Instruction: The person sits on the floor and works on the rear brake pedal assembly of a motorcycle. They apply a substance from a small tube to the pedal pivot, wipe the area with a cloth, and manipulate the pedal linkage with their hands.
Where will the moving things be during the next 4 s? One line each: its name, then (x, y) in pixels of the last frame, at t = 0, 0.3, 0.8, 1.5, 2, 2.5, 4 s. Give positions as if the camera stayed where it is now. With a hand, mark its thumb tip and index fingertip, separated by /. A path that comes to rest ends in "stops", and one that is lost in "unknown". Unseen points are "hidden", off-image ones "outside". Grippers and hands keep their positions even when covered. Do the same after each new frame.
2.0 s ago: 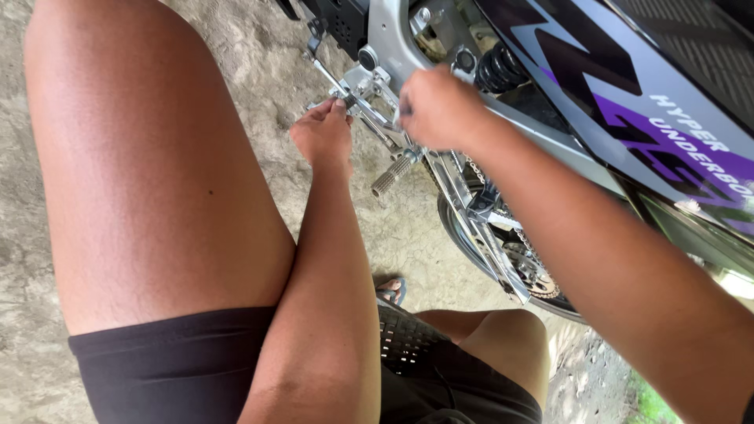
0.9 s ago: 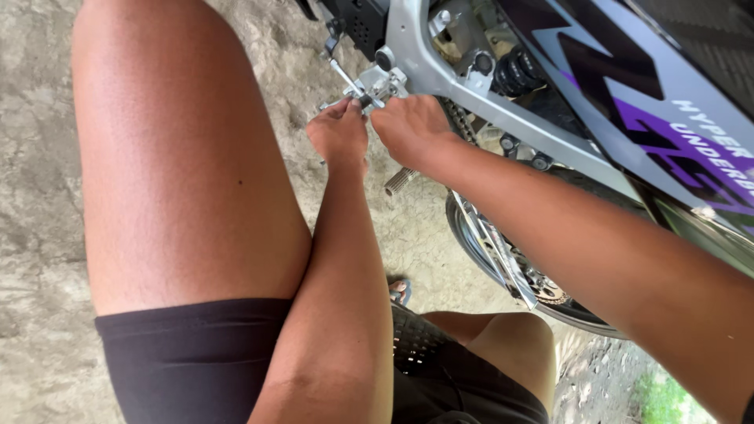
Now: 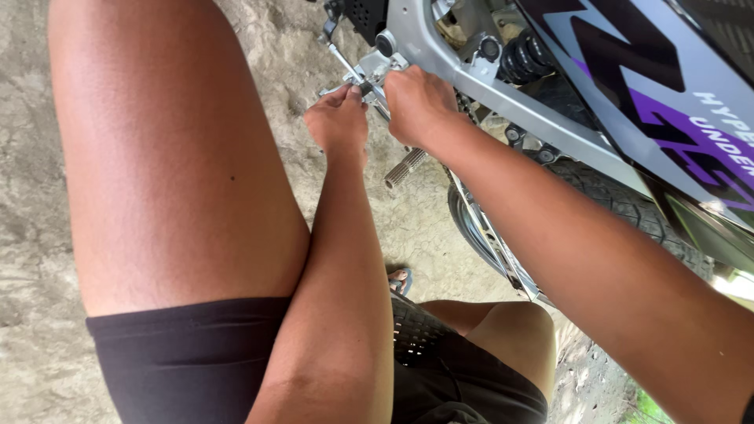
small white wiping cloth: hidden hidden hidden hidden (415, 73) (510, 224) (504, 287)
left hand: (356, 88)/(355, 87) (361, 87)/(359, 87) (359, 85)/(358, 85) (356, 86)/(356, 86) (344, 85)/(340, 82) (325, 116)/(316, 100) (537, 279)/(540, 264)
right hand: (407, 114)/(402, 107) (389, 92)/(390, 90) (387, 92)/(387, 88) (404, 111)/(399, 105) (404, 80)/(423, 80) (495, 216)/(492, 211) (501, 293)/(497, 284)

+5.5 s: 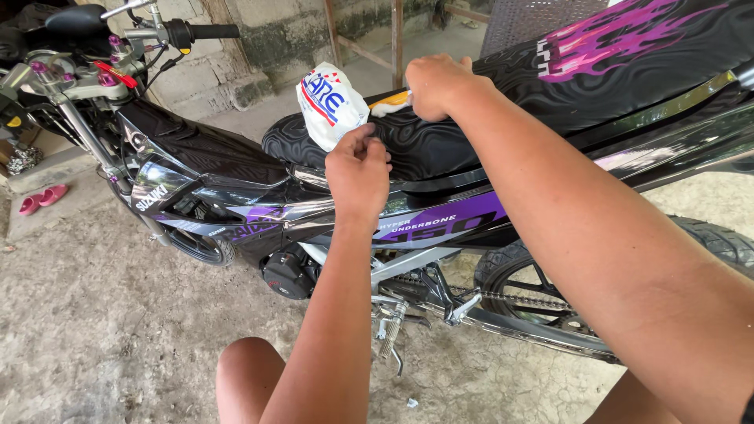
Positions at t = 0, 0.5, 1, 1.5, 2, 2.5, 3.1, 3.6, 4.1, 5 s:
small yellow tube: (389, 107) (420, 86) (404, 207) (364, 282) (363, 296) (364, 301) (344, 286) (343, 286) (342, 286) (369, 281)
left hand: (377, 141)/(376, 129) (374, 142)/(372, 130) (393, 217)/(411, 216) (371, 277)/(375, 286) (367, 288)/(373, 297) (366, 292)/(372, 300) (343, 280)/(351, 283) (345, 281)/(351, 281) (346, 281)/(350, 282) (368, 276)/(375, 284)
right hand: (416, 102)/(422, 96) (454, 101)/(454, 74) (434, 222)/(435, 220) (388, 289)/(384, 294) (385, 293)/(385, 302) (391, 307)/(389, 297) (394, 289)/(386, 280) (382, 289)/(377, 282) (382, 288)/(377, 283) (408, 296)/(401, 290)

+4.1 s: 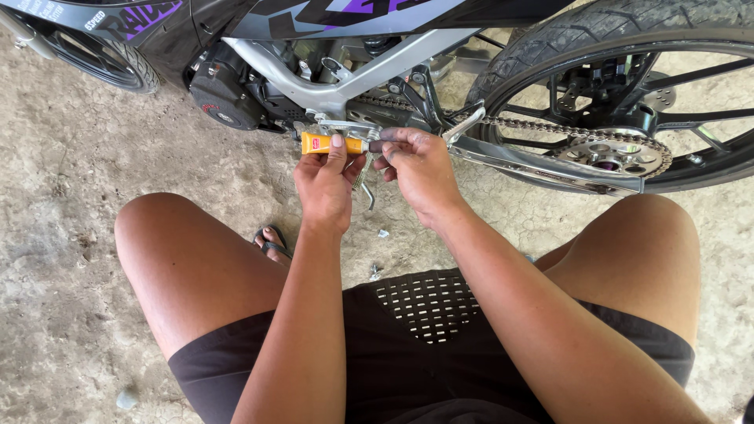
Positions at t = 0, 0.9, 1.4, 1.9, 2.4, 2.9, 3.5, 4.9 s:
small yellow tube: (332, 145) (366, 137) (395, 124) (383, 137) (322, 150) (316, 157) (319, 158) (331, 163)
left hand: (335, 137)/(342, 140) (364, 130)/(374, 141) (395, 117)/(404, 129) (383, 131)/(393, 137) (318, 148)/(326, 147) (312, 157)/(321, 154) (311, 157)/(323, 156) (328, 160)/(343, 154)
right hand: (386, 145)/(378, 138) (420, 153)/(409, 145) (449, 169)/(437, 158) (446, 204)/(439, 192) (367, 158)/(385, 105) (349, 164)/(369, 108) (347, 170)/(356, 105) (357, 155)/(377, 116)

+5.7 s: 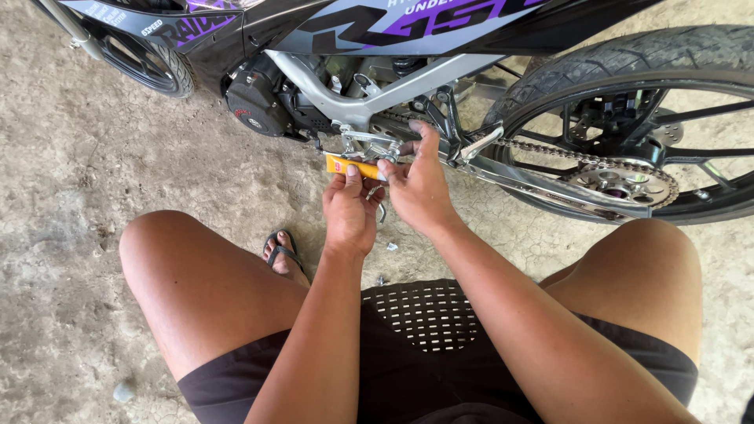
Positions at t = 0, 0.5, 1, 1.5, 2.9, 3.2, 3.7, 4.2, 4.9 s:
small yellow tube: (353, 168) (351, 171) (346, 157) (311, 181) (331, 189) stops
small white tube cap: (382, 175) (375, 169) (368, 163) (332, 190) hidden hidden hidden hidden hidden
left hand: (349, 167)/(362, 162) (345, 169)/(359, 163) (339, 154)/(353, 148) (311, 173)/(316, 174) (340, 181)/(340, 177) (339, 180)/(341, 176) stops
right hand: (385, 162)/(415, 125) (380, 169)/(409, 126) (373, 150)/(394, 111) (365, 151)/(346, 129) (359, 157)/(357, 161) (362, 154)/(360, 156) (368, 157)/(364, 151) (369, 158)/(369, 153) (366, 150)/(366, 148)

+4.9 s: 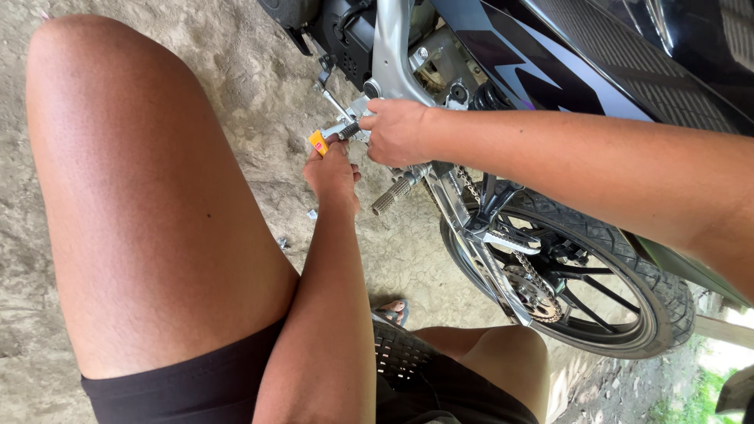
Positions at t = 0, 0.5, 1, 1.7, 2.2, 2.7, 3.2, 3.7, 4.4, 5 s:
right hand: (397, 154)/(395, 147) (400, 151)/(400, 146) (406, 159)/(410, 156) (410, 162)/(414, 162) (409, 162)/(412, 159) (404, 151)/(406, 146) (400, 141)/(395, 135) (387, 139)/(387, 136) (394, 148)/(398, 145) (402, 162)/(410, 163)

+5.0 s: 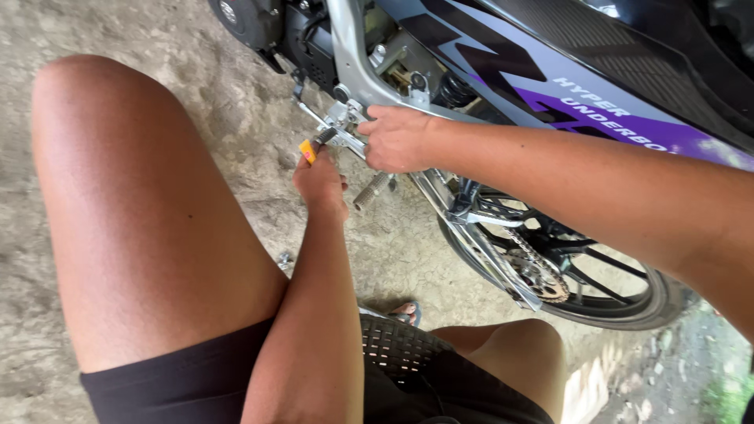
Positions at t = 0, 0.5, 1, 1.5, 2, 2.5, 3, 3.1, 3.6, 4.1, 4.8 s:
small yellow tube: (309, 153) (309, 152) (309, 150) (303, 156) (382, 161) (428, 191) (418, 180) (419, 182) (429, 197) (432, 215) (426, 204)
small white tube cap: hidden hidden hidden hidden hidden hidden (427, 211) (432, 207) (447, 211) hidden hidden
left hand: (326, 146)/(329, 146) (323, 144)/(329, 151) (322, 144)/(329, 151) (323, 154)/(324, 153) (386, 163)/(398, 165) (436, 199)/(432, 192) (424, 171)/(428, 164) (425, 173)/(426, 165) (439, 191)/(434, 187) (448, 210)/(436, 208) (436, 194)/(426, 193)
right hand: (389, 160)/(397, 160) (391, 164)/(396, 160) (391, 158)/(394, 157) (399, 167)/(395, 171) (451, 230)/(445, 195) (482, 246)/(496, 207) (474, 215)/(470, 197) (471, 210)/(461, 196) (467, 212)/(451, 208) (464, 220)/(476, 205) (454, 220)/(473, 198)

